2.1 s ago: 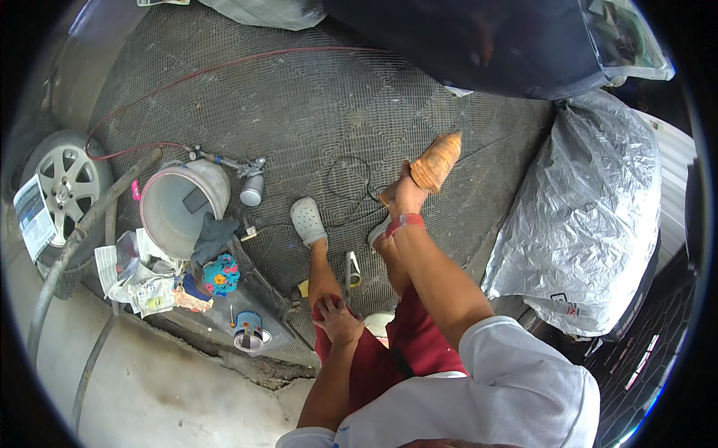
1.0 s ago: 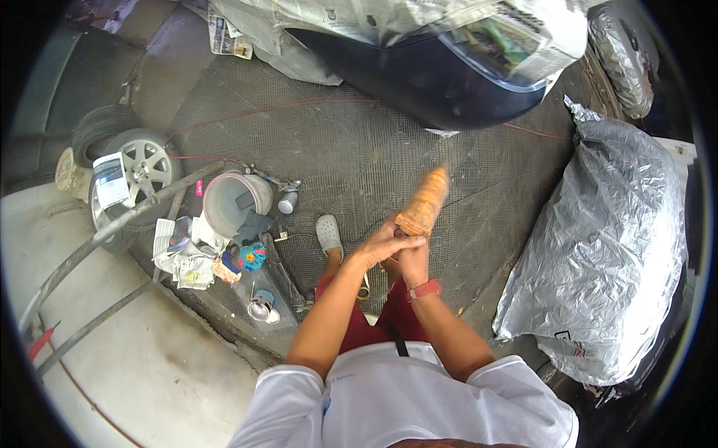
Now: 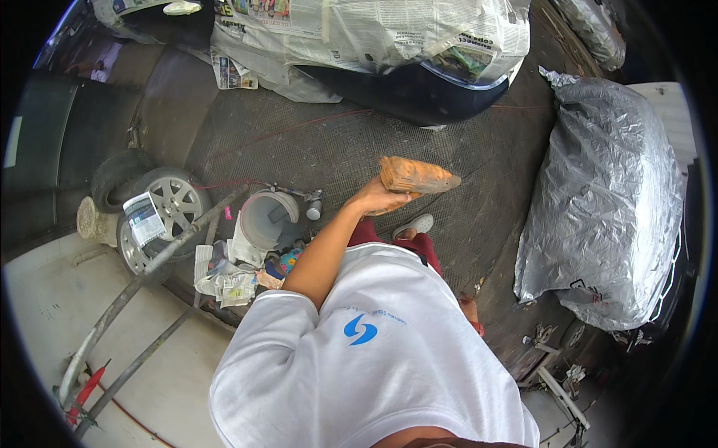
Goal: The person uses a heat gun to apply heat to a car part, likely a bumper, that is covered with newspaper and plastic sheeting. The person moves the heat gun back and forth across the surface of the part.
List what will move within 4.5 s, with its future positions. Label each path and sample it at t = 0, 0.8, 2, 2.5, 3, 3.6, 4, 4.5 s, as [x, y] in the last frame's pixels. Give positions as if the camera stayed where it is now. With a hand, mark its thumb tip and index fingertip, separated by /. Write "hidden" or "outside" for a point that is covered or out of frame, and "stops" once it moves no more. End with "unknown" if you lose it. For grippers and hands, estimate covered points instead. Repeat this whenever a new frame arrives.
orange heat gun: [415, 177] [294, 116] [483, 144] [441, 135] [515, 126] [385, 159] [519, 167] [466, 150]
left hand: [407, 197]/[403, 179] [316, 130]/[307, 127] [492, 169]/[480, 163] [460, 155]/[447, 148] [526, 151]/[511, 136] [409, 166]/[400, 166] [523, 193]/[513, 179] [454, 200]/[439, 181]
right hand: [455, 299]/[461, 291] [458, 281]/[465, 273] [503, 264]/[506, 260] [499, 276]/[501, 272] [509, 265]/[510, 262] [507, 283]/[506, 283] [515, 217]/[521, 197] [477, 184]/[473, 164]

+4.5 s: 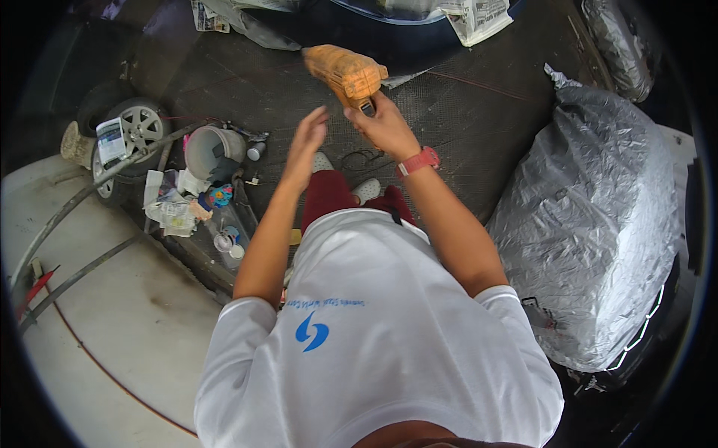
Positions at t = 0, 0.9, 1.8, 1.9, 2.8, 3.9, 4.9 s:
orange heat gun: [344, 74] [412, 120] [382, 121] [381, 121] [365, 118] [440, 114] [494, 95]
right hand: [352, 114]/[360, 94] [418, 151]/[413, 129] [393, 141]/[392, 126] [390, 144]/[388, 128] [371, 135]/[370, 122] [424, 131]/[431, 127] [485, 103]/[482, 103]

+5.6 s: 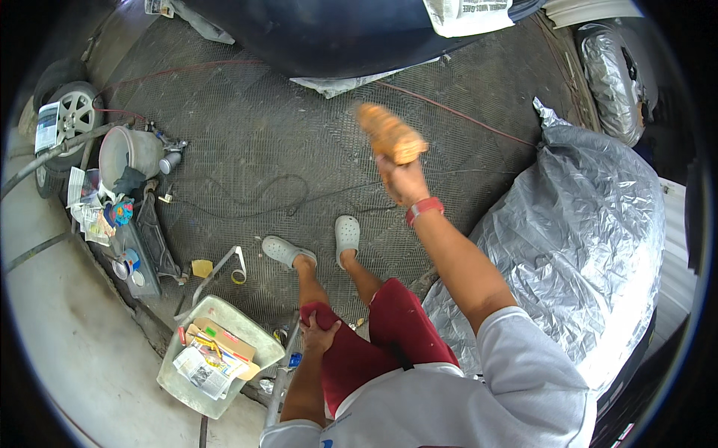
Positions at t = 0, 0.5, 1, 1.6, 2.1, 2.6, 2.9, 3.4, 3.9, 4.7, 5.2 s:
orange heat gun: [392, 134] [373, 148] [490, 130] [358, 44] [474, 45] [499, 57] [478, 119] [347, 135] [427, 152] [182, 82] [268, 139]
left hand: [340, 324]/[310, 311] [331, 319]/[310, 310] [305, 331]/[299, 328] [287, 345]/[284, 340] [297, 347]/[291, 341] [282, 351]/[274, 344] [286, 360]/[279, 354] [297, 372]/[290, 367] [273, 342]/[271, 337] [246, 309]/[225, 291] [234, 304]/[217, 285]
right hand: [378, 156]/[385, 142] [353, 179]/[363, 162] [449, 150]/[451, 145] [320, 101]/[326, 98] [419, 77]/[423, 77] [476, 64]/[456, 71] [454, 122]/[451, 127] [356, 172]/[357, 154] [400, 171]/[406, 164] [178, 99]/[192, 84] [248, 147]/[273, 151]

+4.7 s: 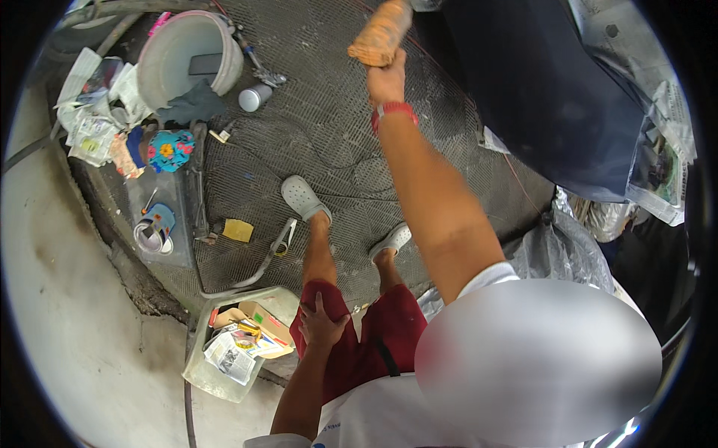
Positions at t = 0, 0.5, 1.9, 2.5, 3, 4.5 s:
orange heat gun: [381, 34] [439, 168] [445, 35] [494, 208] outside [563, 285]
left hand: [349, 318]/[315, 292] [342, 315]/[310, 287] [274, 297]/[257, 288] [278, 285]/[268, 276] [247, 289]/[239, 279] [227, 269]/[217, 257]
right hand: [367, 53]/[388, 45] [417, 165]/[431, 178] [403, 35]/[425, 38] [462, 197]/[465, 198] outside [554, 276]/[542, 268]

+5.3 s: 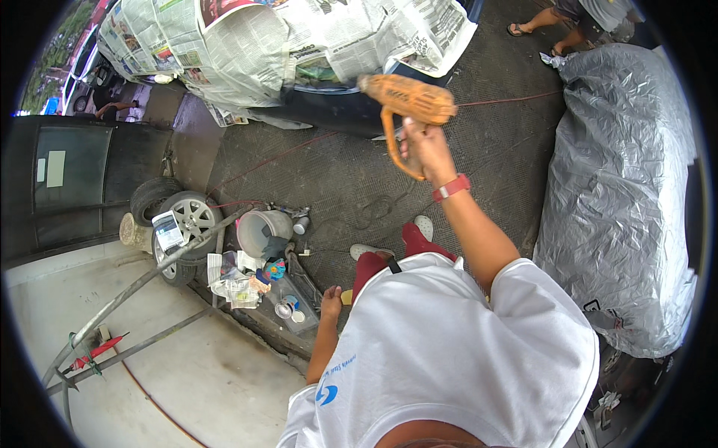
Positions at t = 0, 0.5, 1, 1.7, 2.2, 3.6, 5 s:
orange heat gun: [409, 100] [463, 129] [457, 134] [436, 150] [393, 158] [265, 176] [283, 172]
left hand: [339, 286]/[334, 287] [340, 282]/[332, 281] [350, 304]/[341, 304] [361, 297]/[352, 296] [367, 291]/[358, 292] [282, 178]/[283, 179] [292, 175]/[294, 177]
right hand: [405, 121]/[404, 126] [452, 145]/[455, 142] [450, 149]/[455, 145] [430, 168]/[431, 159] [395, 182]/[396, 165] [443, 222]/[441, 211] [474, 330]/[482, 321]

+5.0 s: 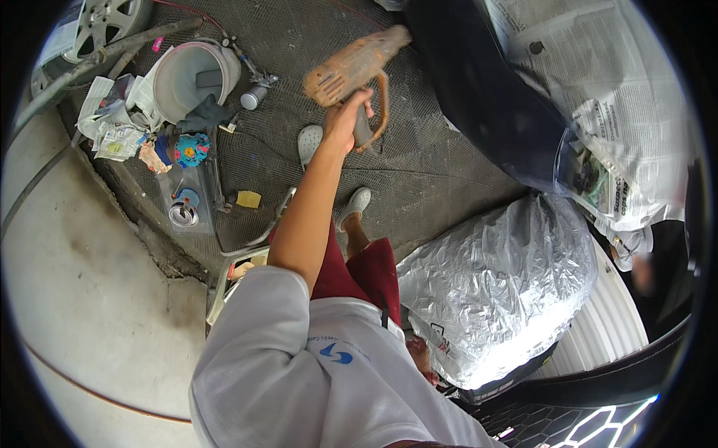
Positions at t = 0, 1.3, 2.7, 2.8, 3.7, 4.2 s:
orange heat gun: [356, 68] [366, 135] [502, 245] [505, 248] [539, 251] [546, 250]
left hand: [369, 91]/[366, 95] [384, 148]/[377, 144] [487, 266]/[486, 243] [487, 269]/[488, 248] [281, 286]/[274, 275] [280, 271]/[270, 256]
right hand: [408, 344]/[412, 336] [411, 330]/[413, 323] [466, 283]/[480, 266] [469, 284]/[486, 268] [523, 257]/[525, 245] [530, 263]/[529, 250]

